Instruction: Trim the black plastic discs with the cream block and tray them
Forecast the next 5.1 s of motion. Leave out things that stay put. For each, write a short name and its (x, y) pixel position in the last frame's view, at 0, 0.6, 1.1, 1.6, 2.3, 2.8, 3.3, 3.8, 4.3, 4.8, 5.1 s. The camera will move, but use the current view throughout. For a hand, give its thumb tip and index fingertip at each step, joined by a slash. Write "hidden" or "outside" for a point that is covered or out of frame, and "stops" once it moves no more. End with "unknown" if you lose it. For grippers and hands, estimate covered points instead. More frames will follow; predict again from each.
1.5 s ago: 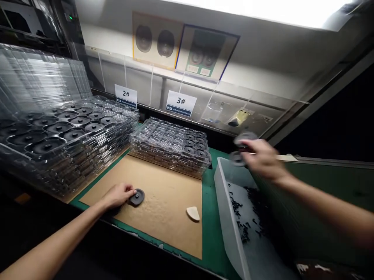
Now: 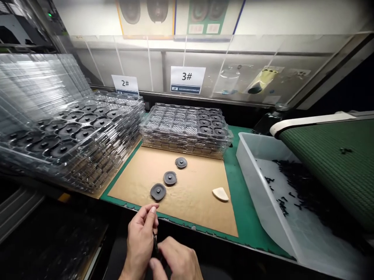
black plastic disc: (155, 247) (175, 235) (153, 222) (156, 224) (155, 232) (159, 234) (161, 245) (164, 239) (165, 245) (163, 253) (160, 232)
cream wedge block: (220, 194) (220, 194) (218, 192) (174, 224) (173, 225) (177, 228) (175, 234) (179, 233) (180, 235) (173, 241) (175, 242)
right hand: (153, 258)/(156, 258) (183, 228)/(176, 249) (222, 193)/(222, 190) (179, 224)/(174, 214) (177, 231)/(173, 236) (178, 235)/(176, 244) (178, 238)/(173, 245) (181, 238)/(175, 240) (180, 239)/(174, 244) (176, 246)/(167, 246) (174, 237)/(173, 246)

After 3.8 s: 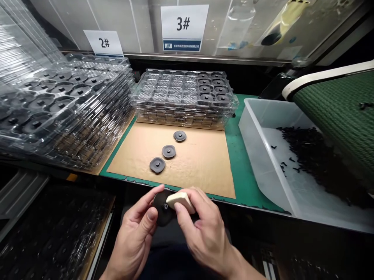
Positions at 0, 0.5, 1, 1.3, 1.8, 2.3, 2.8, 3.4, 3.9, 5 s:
black plastic disc: (164, 207) (165, 212) (164, 219) (160, 201) (163, 207) (163, 229) (158, 197) (155, 206) (159, 210) (164, 202)
cream wedge block: (180, 201) (180, 202) (174, 207) (176, 208) (177, 199) (165, 219) (170, 206) (171, 211) (174, 214) (171, 208)
left hand: (154, 206)/(160, 189) (157, 208)/(162, 192) (158, 200)/(172, 199) (155, 199)/(157, 184) (156, 200)/(163, 191) (161, 203)/(171, 218) (158, 208)/(151, 185) (147, 199)/(156, 187) (152, 199)/(162, 190) (164, 216)/(156, 188)
right hand: (182, 205)/(175, 207) (180, 206)/(174, 211) (176, 212)/(168, 213) (175, 205)/(173, 213) (174, 207)/(171, 210) (170, 217)/(161, 217) (167, 206)/(171, 216) (172, 209)/(177, 218) (174, 213)/(182, 223) (169, 211)/(175, 222)

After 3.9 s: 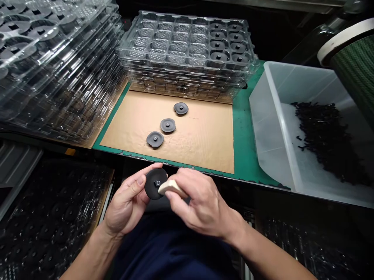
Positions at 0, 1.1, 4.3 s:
black plastic disc: (156, 184) (161, 176) hidden
left hand: (148, 174)/(159, 164) (162, 190)/(152, 162) (116, 170)/(127, 165)
right hand: (172, 186)/(181, 196) (166, 185)/(173, 195) unknown

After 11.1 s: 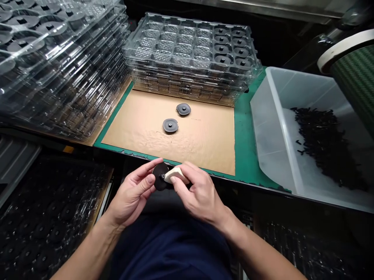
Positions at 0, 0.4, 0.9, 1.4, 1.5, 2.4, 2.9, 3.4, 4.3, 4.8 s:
black plastic disc: (161, 176) (162, 193) (164, 201) (156, 169) (154, 170) (156, 171) (157, 188) (159, 175) outside (82, 1)
cream wedge block: (175, 174) (169, 183) (160, 195) (170, 176) (172, 172) (172, 168) (161, 178) (198, 151) hidden hidden
left hand: (156, 173)/(159, 159) (161, 174)/(169, 185) (161, 176)/(170, 180) (157, 178)/(148, 153) (154, 177)/(146, 154) (151, 175)/(151, 157) (151, 176)/(164, 170) (164, 178)/(163, 158) outside outside
right hand: (173, 178)/(174, 186) (174, 182)/(168, 181) (168, 191)/(161, 189) (169, 177)/(175, 188) (171, 173)/(175, 184) (171, 171)/(172, 177) (165, 178)/(158, 177) (197, 152)/(194, 150) unknown

